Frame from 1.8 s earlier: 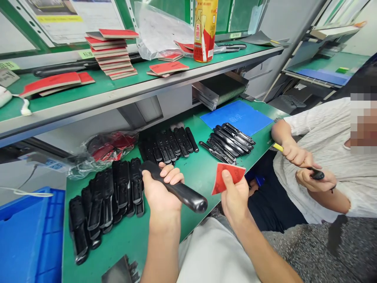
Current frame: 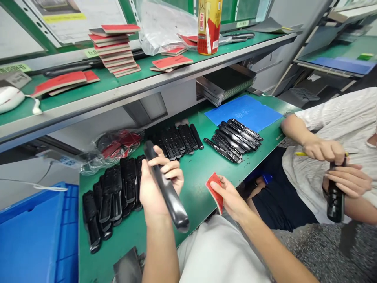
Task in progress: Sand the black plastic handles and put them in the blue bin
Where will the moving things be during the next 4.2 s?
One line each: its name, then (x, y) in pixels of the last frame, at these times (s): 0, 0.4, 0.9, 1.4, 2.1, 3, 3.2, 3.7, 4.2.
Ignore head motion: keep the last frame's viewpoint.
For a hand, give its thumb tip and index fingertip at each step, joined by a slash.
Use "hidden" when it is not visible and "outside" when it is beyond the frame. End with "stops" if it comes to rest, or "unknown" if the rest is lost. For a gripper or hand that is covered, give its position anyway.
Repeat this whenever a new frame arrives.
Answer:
black plastic handle: (166, 187) (180, 191) (183, 191) (175, 188) (161, 172) (181, 189) (188, 196) (187, 194) (192, 195)
red and gray sanding pad: (216, 192) (227, 207) (206, 233) (203, 252) (221, 202) (227, 185) (230, 186) (222, 188) (222, 192)
left hand: (147, 159)/(158, 149) (172, 155)/(183, 151) (176, 155)/(182, 153) (166, 156)/(170, 156) (149, 157)/(156, 153) (175, 172)/(189, 161) (176, 180)/(192, 168) (187, 185)/(184, 171) (198, 188)/(192, 174)
right hand: (214, 180)/(213, 181) (234, 208)/(214, 185) (212, 250)/(193, 250) (204, 271)/(195, 273) (219, 213)/(210, 204) (224, 189)/(221, 172) (230, 204)/(225, 182) (223, 204)/(217, 181) (221, 208)/(220, 183)

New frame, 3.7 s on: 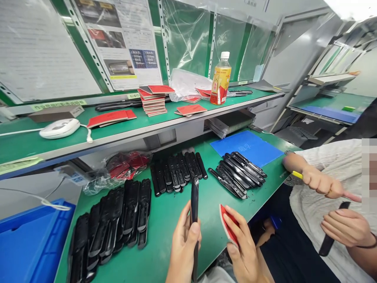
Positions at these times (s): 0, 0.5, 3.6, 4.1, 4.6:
black plastic handle: (194, 228) (199, 230) hidden hidden (194, 213)
red and gray sanding pad: (229, 226) (230, 231) (232, 219) (244, 190) (247, 229)
left hand: (196, 218)/(192, 201) (205, 223)/(199, 206) unknown
right hand: (230, 245)/(224, 217) (229, 250)/(228, 220) (228, 240)/(222, 216) (240, 213)/(229, 201) (253, 221)/(234, 208)

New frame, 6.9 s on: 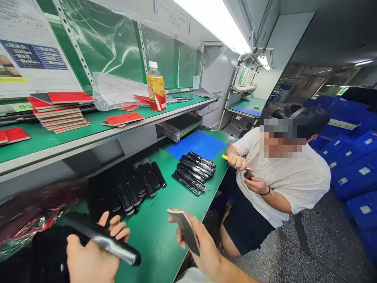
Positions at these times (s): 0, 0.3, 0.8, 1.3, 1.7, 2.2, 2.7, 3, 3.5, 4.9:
black plastic handle: hidden (98, 233) (123, 233) (138, 229) (144, 231) (131, 235) (112, 236) (92, 245) (103, 241) (138, 230)
red and gray sanding pad: (186, 230) (184, 237) (180, 248) (190, 237) (186, 245) (177, 234) (178, 246) (175, 243) (166, 222) (180, 233)
right hand: (196, 216)/(176, 211) (189, 220)/(178, 216) (183, 234)/(181, 229) (197, 223)/(193, 220) (187, 232)/(186, 229) (173, 237)/(180, 228) (175, 238)/(178, 226) (170, 231)/(179, 230) (161, 222)/(177, 219) (187, 250)/(172, 224)

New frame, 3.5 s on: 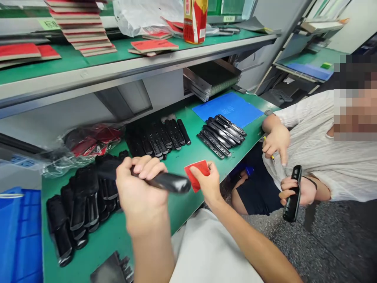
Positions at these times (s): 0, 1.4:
black plastic handle: (144, 175) (173, 174)
red and gray sanding pad: (197, 175) (219, 189)
left hand: (134, 158)/(133, 168) (164, 144)/(172, 139)
right hand: (194, 173)/(207, 175) (227, 206)/(209, 178)

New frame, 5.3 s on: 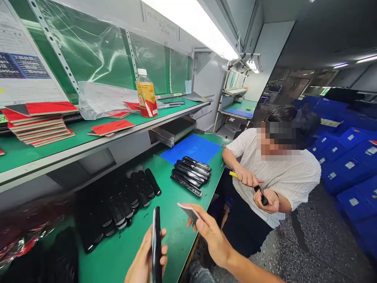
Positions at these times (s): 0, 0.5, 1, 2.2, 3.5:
black plastic handle: (156, 248) (143, 242) (127, 235) (103, 270) (112, 256)
red and gray sanding pad: (190, 213) (166, 269) (195, 217) (173, 232) (177, 248)
right hand: (199, 218)/(184, 206) outside/(153, 279) (198, 206)/(185, 201) (167, 232)/(171, 228) (177, 219)/(164, 229)

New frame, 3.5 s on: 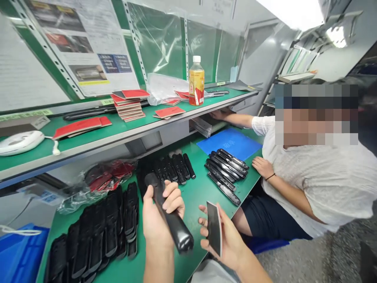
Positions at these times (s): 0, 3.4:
red and gray sanding pad: (214, 229) (215, 206)
right hand: (216, 204)/(202, 208) (206, 221)/(200, 218)

